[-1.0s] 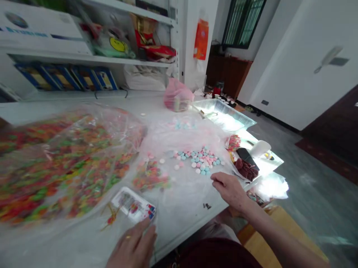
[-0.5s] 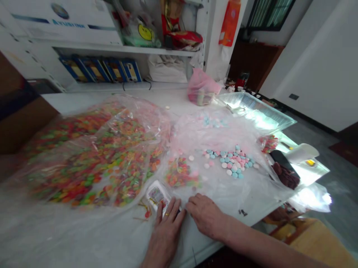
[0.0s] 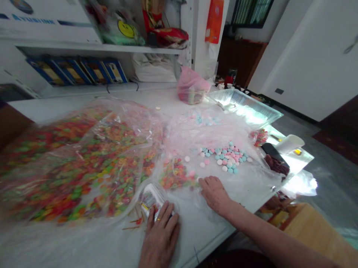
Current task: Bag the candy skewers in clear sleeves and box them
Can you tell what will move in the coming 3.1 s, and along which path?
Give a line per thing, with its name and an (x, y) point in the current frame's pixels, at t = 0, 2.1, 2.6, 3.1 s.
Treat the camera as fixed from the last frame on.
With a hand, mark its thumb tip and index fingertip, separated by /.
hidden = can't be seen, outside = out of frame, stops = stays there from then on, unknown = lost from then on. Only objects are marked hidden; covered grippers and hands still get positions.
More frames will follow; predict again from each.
clear plastic bag of pastel candies: (207, 153) (204, 152) (198, 158) (200, 154)
small printed packet: (153, 203) hidden (163, 218) (163, 218)
left hand: (175, 224)/(178, 217) (163, 183)/(165, 187) unknown
right hand: (204, 191)/(200, 184) (183, 188)/(186, 194) (214, 191)/(207, 191) (205, 192)/(200, 191)

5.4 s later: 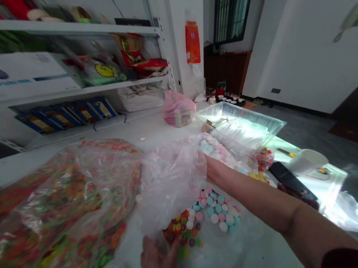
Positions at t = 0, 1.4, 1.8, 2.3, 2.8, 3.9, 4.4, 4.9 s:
clear plastic bag of pastel candies: (193, 186) (202, 205) (195, 204) (199, 194) stops
clear plastic bag of gummy rings: (64, 205) (64, 205) (64, 205) (64, 205) (64, 205) (72, 233) (65, 236) (55, 249)
right hand: (198, 151)/(183, 153) outside outside/(227, 265) (251, 253)/(240, 234) outside outside unknown

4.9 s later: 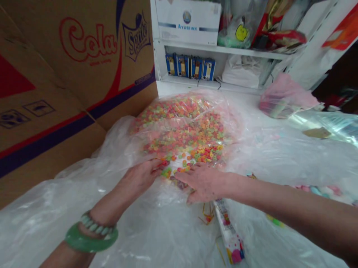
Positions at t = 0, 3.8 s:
clear plastic bag of gummy rings: (182, 141) (318, 141)
right hand: (185, 194)/(179, 180) (273, 173)/(265, 172)

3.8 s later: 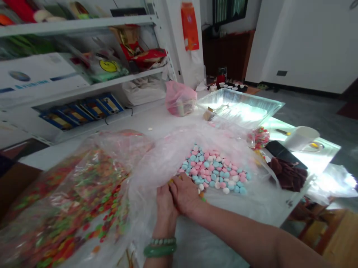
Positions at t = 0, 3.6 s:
right hand: (171, 184)/(171, 185) (228, 236)/(225, 234)

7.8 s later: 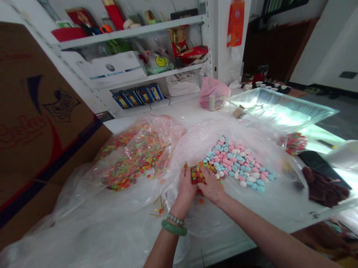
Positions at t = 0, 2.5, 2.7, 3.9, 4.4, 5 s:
dark red cloth: (326, 188) (326, 188) (326, 188) (310, 174) (335, 225) (315, 186)
right hand: (201, 183)/(201, 169) (208, 225)/(206, 222) (248, 225)/(243, 221) (313, 182)/(312, 173) outside (334, 198)/(328, 188)

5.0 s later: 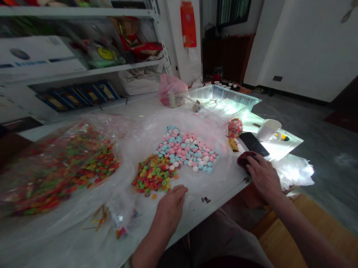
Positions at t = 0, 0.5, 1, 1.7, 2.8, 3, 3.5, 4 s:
clear plastic bag of pastel candies: (179, 153) (179, 153) (179, 153) (181, 144) (181, 150) (179, 151) stops
dark red cloth: (247, 161) (254, 167) stops
left hand: (181, 196)/(188, 191) (170, 177)/(177, 169) (184, 173)/(192, 169) (190, 149)/(195, 146) (187, 176)/(193, 170) (170, 185)/(174, 174) (157, 181)/(167, 172) (175, 183)/(182, 175)
right hand: (253, 166)/(250, 160) (220, 186)/(210, 179) (222, 185)/(212, 176) (220, 155)/(218, 158) (235, 175)/(231, 175) (226, 180)/(218, 177) (181, 209)/(175, 192) (181, 211)/(175, 192)

